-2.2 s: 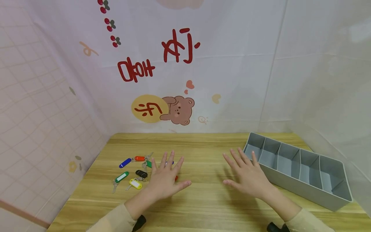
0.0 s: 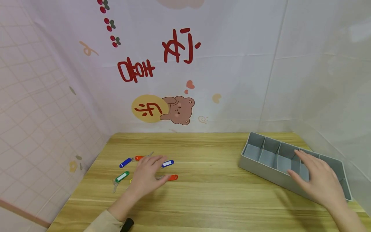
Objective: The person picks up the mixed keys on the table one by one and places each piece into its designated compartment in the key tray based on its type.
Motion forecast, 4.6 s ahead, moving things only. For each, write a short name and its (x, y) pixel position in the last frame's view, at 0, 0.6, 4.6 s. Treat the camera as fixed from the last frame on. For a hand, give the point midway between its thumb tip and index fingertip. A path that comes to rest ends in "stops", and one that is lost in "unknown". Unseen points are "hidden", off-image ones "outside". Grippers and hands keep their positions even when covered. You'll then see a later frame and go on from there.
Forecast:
left hand: (170, 168) (160, 165) (124, 161)
right hand: (293, 161) (314, 161) unknown

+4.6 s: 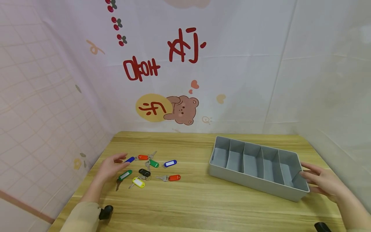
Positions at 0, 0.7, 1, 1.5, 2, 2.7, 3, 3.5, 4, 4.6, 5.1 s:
gray five-compartment tray: hidden (239, 165) (233, 166) (226, 166) (223, 165) stops
key with blue tag: (129, 160) (129, 160) (129, 160) (129, 160) hidden hidden hidden (131, 160) (132, 161) (132, 159) (141, 155)
left hand: (127, 159) (129, 157) (131, 156) (131, 157) (134, 156) (135, 158) (135, 159) (134, 158) (134, 159) (135, 154) (139, 149)

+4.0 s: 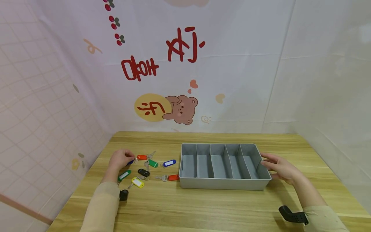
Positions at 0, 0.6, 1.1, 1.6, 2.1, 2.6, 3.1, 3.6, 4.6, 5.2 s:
key with blue tag: (130, 162) (131, 160) (140, 155) (148, 152) (158, 149) (169, 147) (181, 147) (194, 150) (223, 156) (239, 158)
left hand: (133, 159) (134, 154) (138, 150) (146, 146) (156, 143) (168, 140) (180, 140) (194, 142) (226, 149) (243, 150)

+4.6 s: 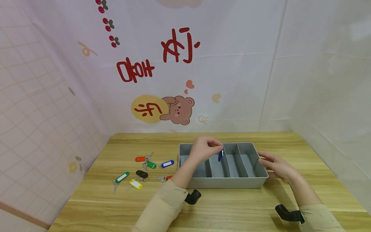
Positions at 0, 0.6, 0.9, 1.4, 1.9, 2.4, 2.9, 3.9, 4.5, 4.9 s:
key with blue tag: (220, 155) (236, 157) (242, 157) (248, 158) (251, 158) (250, 158) hidden hidden hidden hidden
left hand: (223, 148) (239, 149) (246, 149) (252, 150) (254, 150) (254, 149) (254, 148) (251, 151) (244, 149) (233, 146)

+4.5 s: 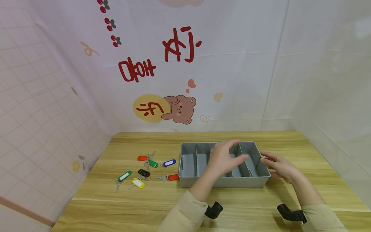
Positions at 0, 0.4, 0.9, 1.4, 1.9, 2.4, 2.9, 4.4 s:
left hand: (245, 149) (234, 145) (220, 142) (206, 138) (189, 139) (179, 141) (171, 146) (163, 162)

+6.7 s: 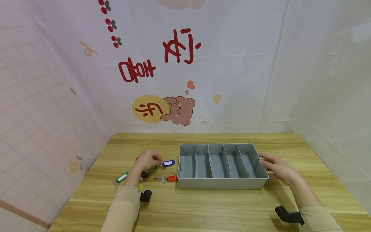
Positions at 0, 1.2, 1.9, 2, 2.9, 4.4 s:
key with blue tag: (168, 164) (165, 161) (164, 155) (165, 155) (170, 146) (192, 147)
left hand: (162, 164) (161, 156) (162, 150) (162, 149) (167, 139) (191, 139)

